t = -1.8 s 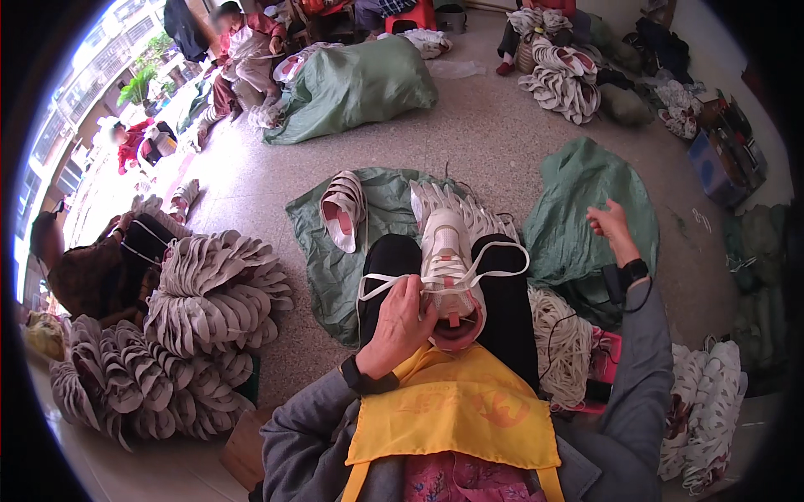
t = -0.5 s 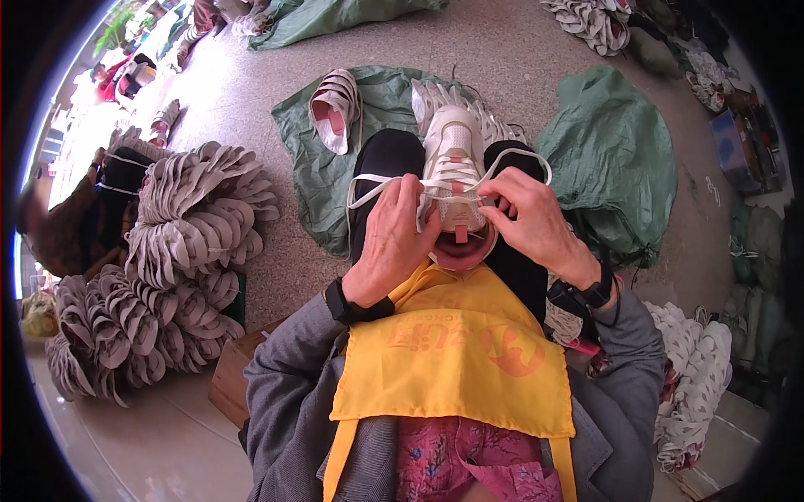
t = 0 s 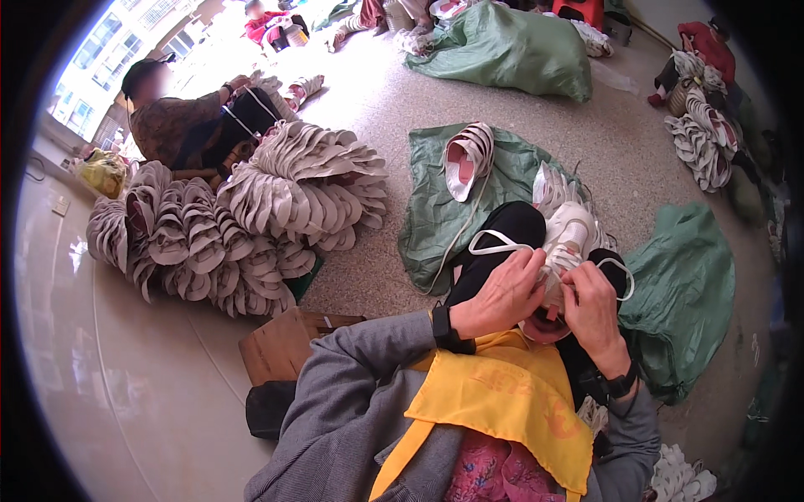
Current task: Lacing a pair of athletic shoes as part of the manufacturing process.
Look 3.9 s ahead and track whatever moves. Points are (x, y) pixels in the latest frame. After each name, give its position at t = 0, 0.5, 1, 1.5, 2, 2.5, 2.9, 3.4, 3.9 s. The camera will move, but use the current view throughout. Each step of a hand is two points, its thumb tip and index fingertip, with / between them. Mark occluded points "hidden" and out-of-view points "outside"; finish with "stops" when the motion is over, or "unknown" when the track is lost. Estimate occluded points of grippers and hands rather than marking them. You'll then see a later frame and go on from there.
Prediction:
white shoelace: (560, 261) (562, 256) (561, 254) (562, 253) (562, 267) (569, 267) (569, 267) (566, 272) (576, 275)
left hand: (540, 288)/(540, 265) (543, 285)/(541, 266) (539, 279)/(536, 262) (541, 280)/(540, 268) (533, 272)/(533, 263) (541, 288)/(533, 279) (545, 277)/(539, 272) (550, 273)/(550, 269) (562, 288)/(559, 281)
right hand: (569, 286)/(571, 281) (550, 280)/(555, 274) (548, 276)/(551, 275) (548, 276)/(552, 275) (579, 287)/(582, 288) (609, 276)/(607, 278) (597, 285)/(591, 293) (557, 319)/(558, 306) (551, 323)/(555, 309)

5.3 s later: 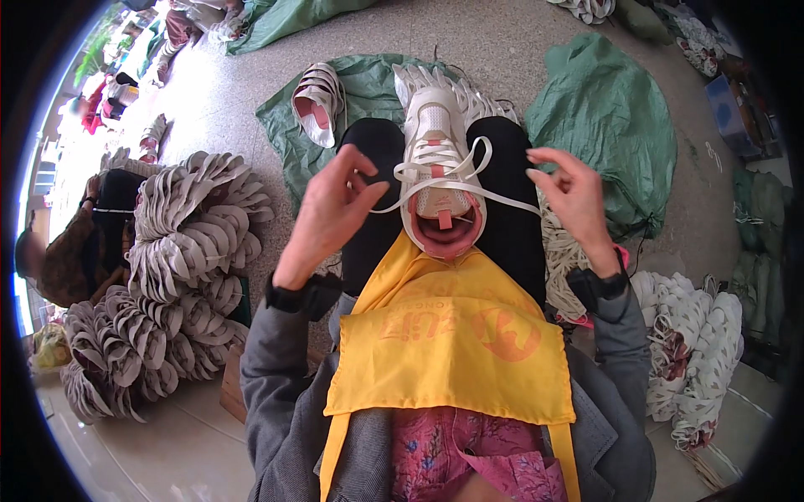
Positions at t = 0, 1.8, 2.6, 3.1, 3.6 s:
left hand: (382, 187)/(367, 174) (358, 201)/(334, 199) (389, 205)/(379, 213) (386, 193)/(362, 206) (393, 213)/(366, 225)
right hand: (537, 174)/(536, 151) (476, 184)/(482, 179) (468, 184)/(474, 178) (460, 187)/(468, 181) (489, 171)/(490, 161)

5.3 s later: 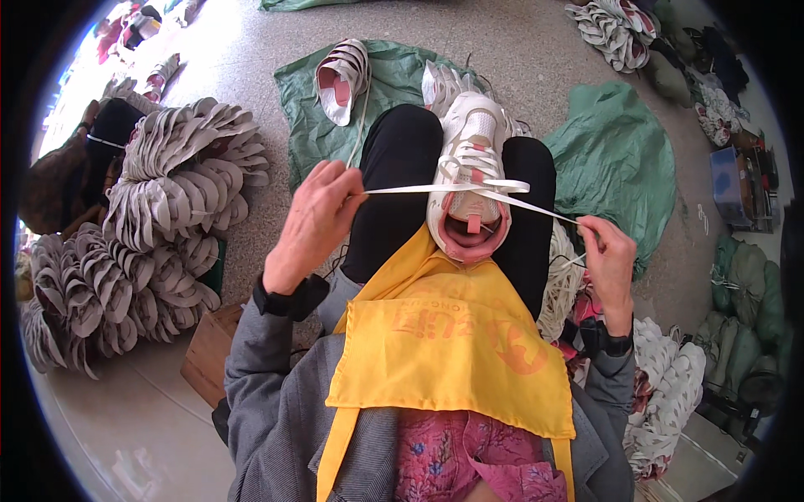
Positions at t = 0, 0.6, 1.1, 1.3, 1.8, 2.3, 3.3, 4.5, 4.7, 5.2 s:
white shoelace: (470, 183) (471, 184) (474, 181) (477, 171) (474, 173) (473, 175) (474, 174) (479, 171) (478, 170) (475, 164)
left hand: (363, 197)/(355, 192) (284, 190)/(274, 188) (347, 94)/(344, 91) (418, 118)/(406, 121) (431, 178)/(428, 178) (433, 184)/(428, 182) (431, 191)/(427, 187) (441, 205)/(432, 191) (433, 204)/(434, 190) (433, 191)/(437, 178)
right hand: (585, 227)/(586, 219) (605, 240)/(603, 234) (590, 197)/(591, 208) (593, 186)/(585, 188) (518, 217)/(509, 213) (525, 213)/(516, 210) (513, 199)/(513, 192) (496, 219)/(506, 202) (506, 215)/(509, 199) (505, 208)/(507, 200)

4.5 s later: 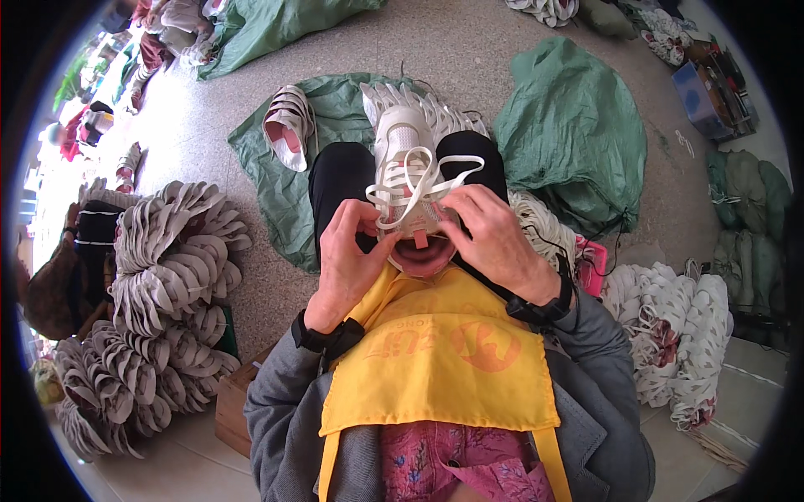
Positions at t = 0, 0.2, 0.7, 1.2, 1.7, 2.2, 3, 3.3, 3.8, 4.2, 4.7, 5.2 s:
left hand: (390, 228)/(375, 218) (382, 229)/(377, 217) (379, 218)/(377, 205) (379, 220)/(374, 208) (382, 217)/(375, 208) (384, 210)/(376, 210) (357, 203)/(354, 207) (371, 201)/(358, 227) (367, 201)/(355, 229) (366, 204)/(357, 230) (363, 198)/(355, 227) (362, 195)/(350, 225)
right hand: (446, 224)/(448, 205) (456, 216)/(452, 201) (453, 210)/(452, 201) (411, 232)/(414, 225) (416, 226)/(423, 223) (473, 201)/(471, 198) (458, 189)/(456, 178) (449, 188)/(453, 188) (449, 181)/(451, 181) (470, 179)/(474, 178) (456, 201)/(452, 197) (457, 188)/(478, 187)

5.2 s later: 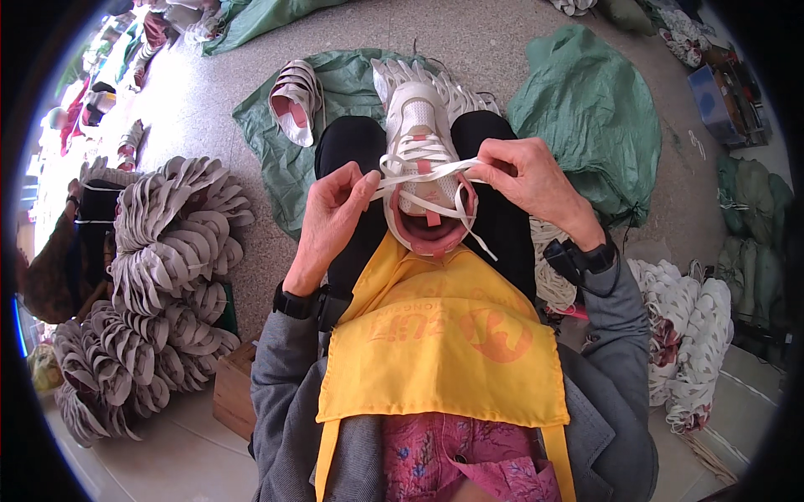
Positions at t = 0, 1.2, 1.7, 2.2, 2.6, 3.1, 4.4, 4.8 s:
white and pink laced shoe uppers: (425, 171) (425, 171) (425, 171) (425, 171) (425, 171) (425, 171) (389, 157) (414, 158)
white shoelace: (425, 172) (425, 175) (426, 174) (425, 174) (426, 169) (425, 170) (335, 160) (379, 154)
stack of unlaced shoe uppers: hidden hidden hidden hidden hidden hidden (425, 236) (427, 207)
left hand: (373, 172)/(359, 202) (375, 188)/(360, 190) (385, 181)/(383, 200) (372, 166)/(366, 191) (374, 175)/(364, 191) (350, 200)/(337, 207) (367, 232)/(347, 181) (411, 246)/(416, 208)
right hand: (474, 169)/(494, 170) (482, 191)/(492, 195) (473, 194)/(477, 195) (484, 192)/(487, 197) (485, 152)/(490, 160) (489, 176)/(494, 178) (448, 212)/(456, 181) (462, 165)/(458, 152)

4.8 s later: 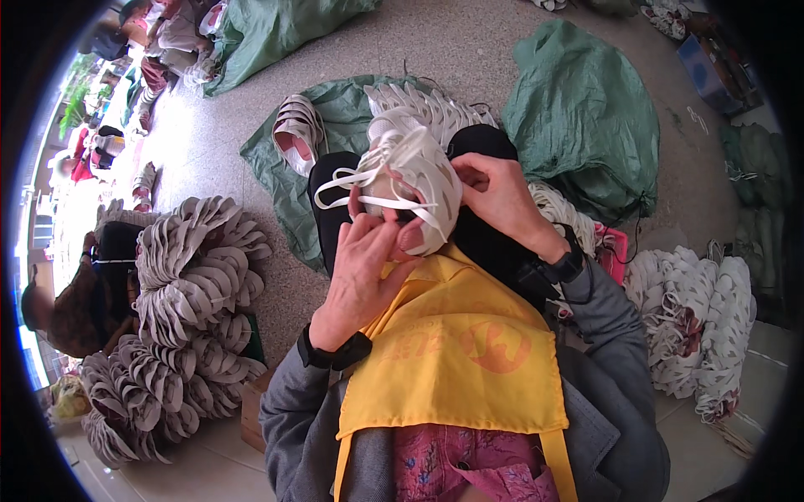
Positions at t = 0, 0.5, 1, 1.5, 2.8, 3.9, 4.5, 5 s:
white and pink laced shoe uppers: (404, 182) (341, 140) (425, 120) (458, 56) (389, 171) (382, 173) stops
white shoelace: (372, 182) (278, 105) (390, 82) (426, 26) hidden hidden hidden hidden
stack of unlaced shoe uppers: (422, 227) (420, 194) (408, 209) (400, 169) (422, 180) stops
long stack of laced shoe uppers: (433, 110) (433, 110) (433, 110) (433, 110) (433, 110) (433, 110) (401, 90) (393, 80)
left hand: (411, 265)/(410, 229) (333, 191)/(302, 150) (403, 179)/(371, 155) (424, 201)/(407, 188) (426, 224)/(418, 217) (430, 221)/(418, 214) (430, 223)/(416, 216) (431, 224)/(416, 222)
right hand: (452, 181)/(448, 169) (459, 178)/(453, 166) (481, 116)/(460, 93) (510, 55)/(500, 34) (419, 174)/(404, 175) (406, 152)/(392, 149) (413, 136)/(412, 136) (409, 126)/(396, 122)

